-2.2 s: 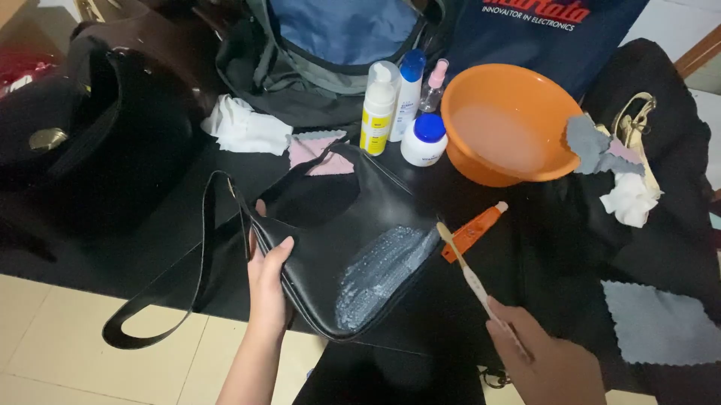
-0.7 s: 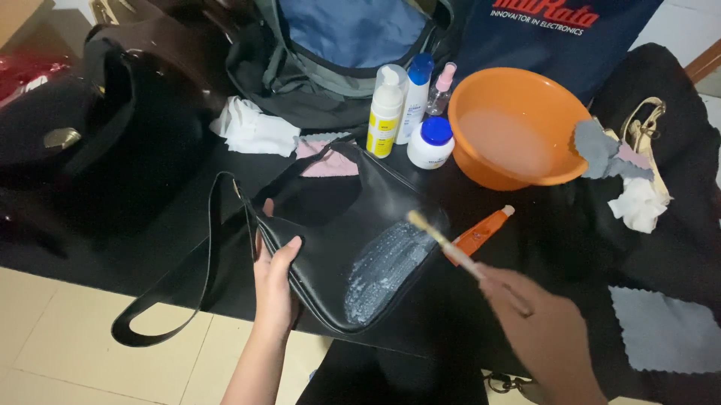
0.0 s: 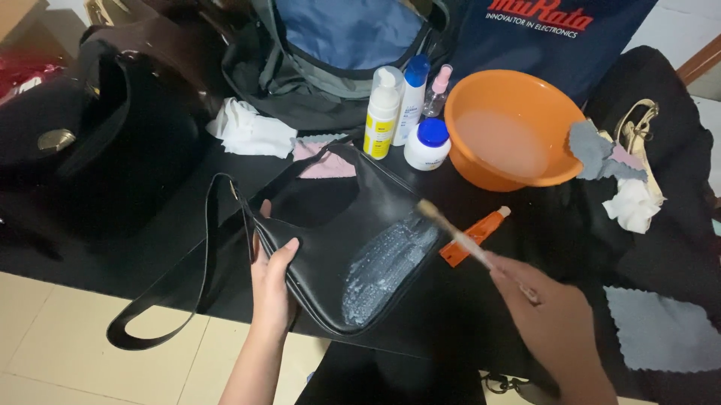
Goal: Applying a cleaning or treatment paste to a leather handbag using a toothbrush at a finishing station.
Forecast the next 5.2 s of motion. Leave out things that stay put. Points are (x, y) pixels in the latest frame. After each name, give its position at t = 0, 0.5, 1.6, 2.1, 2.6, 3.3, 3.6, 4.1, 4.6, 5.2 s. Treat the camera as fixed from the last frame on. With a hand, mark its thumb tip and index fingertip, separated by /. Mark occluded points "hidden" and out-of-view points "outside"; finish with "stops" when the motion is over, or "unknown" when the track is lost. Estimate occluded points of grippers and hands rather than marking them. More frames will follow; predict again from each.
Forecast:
white and yellow toothbrush: (474, 250) (447, 279) (474, 255) (469, 273) (475, 268) (477, 260) (484, 266) (406, 332) (400, 323) (378, 351)
left hand: (295, 237)/(269, 203) (296, 238)/(267, 202) (294, 236)/(268, 202) (296, 237)/(268, 202) (297, 239)/(269, 203) (298, 239)/(268, 202) (297, 239)/(269, 202) (294, 235)/(267, 202) (287, 235)/(267, 204) (279, 232)/(270, 203)
right hand: (498, 281)/(491, 260) (476, 308)/(465, 279) (497, 286)/(493, 264) (493, 306)/(485, 278) (502, 300)/(493, 278) (505, 293)/(494, 272) (509, 300)/(497, 279) (449, 374)/(435, 338) (428, 360)/(419, 327) (422, 380)/(412, 344)

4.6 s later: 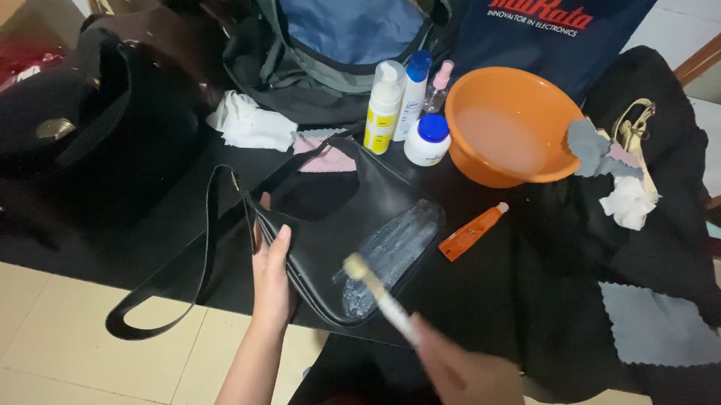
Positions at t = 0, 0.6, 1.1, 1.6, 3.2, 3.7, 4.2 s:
white and yellow toothbrush: (397, 316) (374, 344) (370, 343) (385, 339) hidden hidden (380, 362)
right hand: (423, 352)/(415, 320) (417, 372)/(408, 337) (403, 359)/(444, 371) (396, 357)/(385, 316) unknown

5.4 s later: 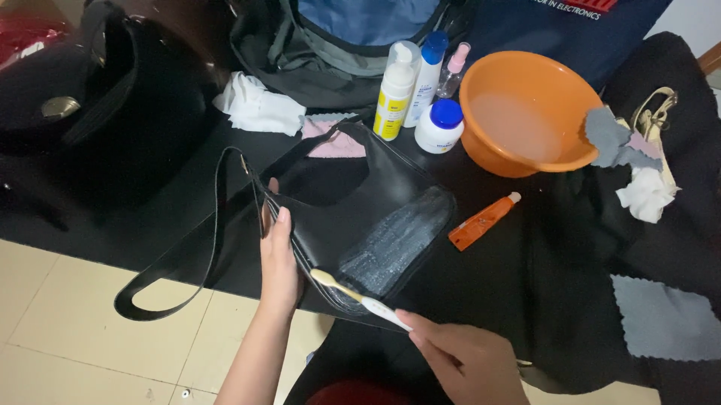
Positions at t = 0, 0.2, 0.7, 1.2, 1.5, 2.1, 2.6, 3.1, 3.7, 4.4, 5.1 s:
white and yellow toothbrush: (377, 307) (398, 325) (363, 298) (325, 245) (321, 245) (385, 318) (331, 241) (365, 296) (346, 264) (380, 313) (330, 243)
left hand: (284, 209)/(274, 180) (285, 207)/(277, 183) (259, 210)/(276, 182) (260, 212)/(284, 183) (265, 210)/(295, 201) (266, 209)/(280, 182) (270, 209)/(285, 186) (268, 209)/(280, 183) (270, 211)/(283, 188) (273, 208)/(280, 189) (275, 212)/(284, 188)
right hand: (416, 340)/(402, 310) (440, 357)/(419, 324) (399, 326)/(388, 303) (360, 277)/(349, 256) (356, 281)/(346, 258) (419, 351)/(402, 319) (366, 272)/(354, 250) (401, 328)/(388, 303) (384, 299)/(370, 274) (418, 352)/(402, 320) (363, 278)/(354, 255)

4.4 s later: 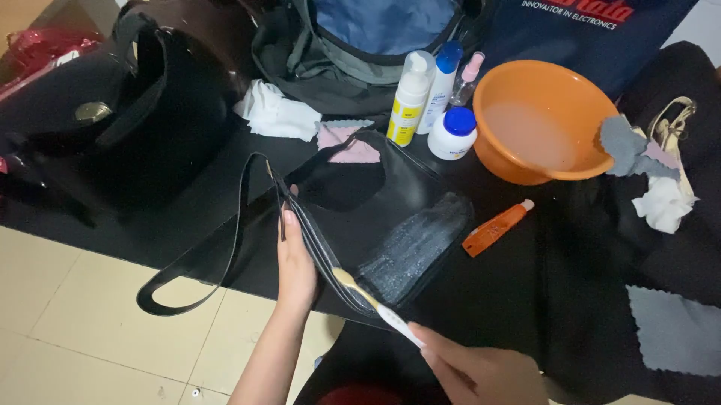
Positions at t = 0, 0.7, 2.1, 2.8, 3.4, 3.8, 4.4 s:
white and yellow toothbrush: (391, 317) (343, 246) (357, 271) (441, 337) (488, 312) (518, 280) (495, 301)
right hand: (428, 356)/(412, 324) (375, 281)/(367, 258) (392, 310)/(380, 279) (499, 368)/(470, 334) (542, 341)/(517, 312) (565, 312)/(545, 285) (537, 349)/(518, 310)

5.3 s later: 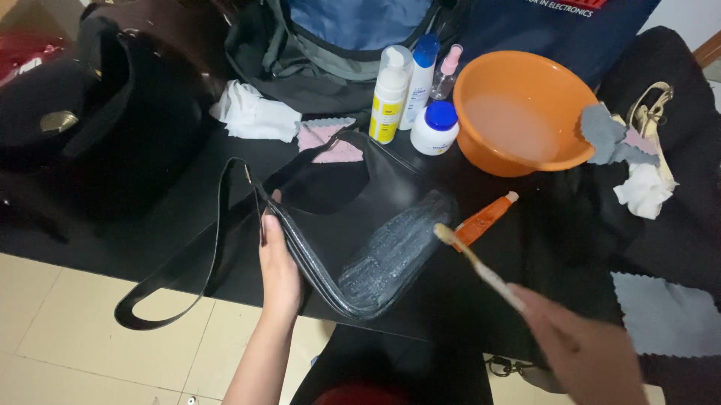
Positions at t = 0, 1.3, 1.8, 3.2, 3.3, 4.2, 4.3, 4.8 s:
white and yellow toothbrush: (491, 278) (322, 261) (340, 289) (467, 318) (472, 311) (443, 326) (411, 335) (417, 338)
right hand: (530, 321)/(514, 288) (351, 299)/(343, 277) (379, 335)/(363, 301) (529, 372)/(495, 327) (533, 368)/(499, 318) (480, 348)/(467, 338) (448, 358)/(429, 332) (447, 357)/(429, 333)

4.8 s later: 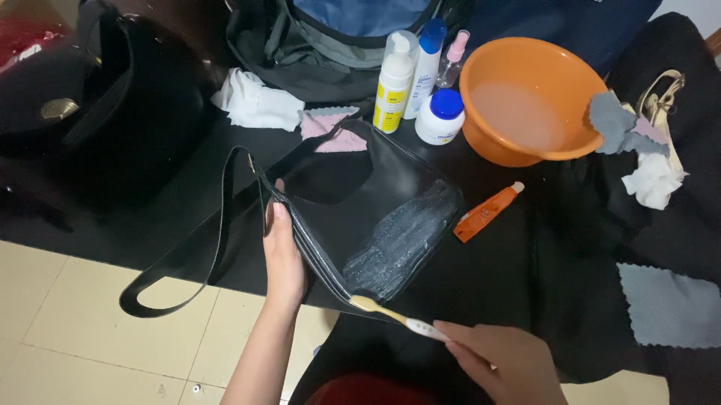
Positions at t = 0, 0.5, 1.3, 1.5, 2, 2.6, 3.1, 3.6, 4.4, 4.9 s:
white and yellow toothbrush: (421, 327) (453, 317) (494, 263) (504, 248) (501, 220) (465, 185) (424, 154) (465, 187) (489, 210) (429, 165)
left hand: (278, 207)/(282, 182) (278, 206)/(281, 181) (278, 206)/(282, 181) (279, 206)/(282, 180) (279, 205)/(283, 180) (282, 206)/(287, 180) (283, 207)/(290, 180) (283, 206)/(287, 181) (285, 203)/(303, 197) (285, 203)/(303, 194)
right hand: (451, 346)/(433, 322) (484, 337)/(467, 314) (519, 295)/(514, 271) (529, 278)/(521, 255) (524, 244)/(516, 228) (489, 203)/(482, 189) (447, 168)/(440, 156) (488, 205)/(477, 189) (513, 229)/(499, 211) (448, 182)/(442, 169)

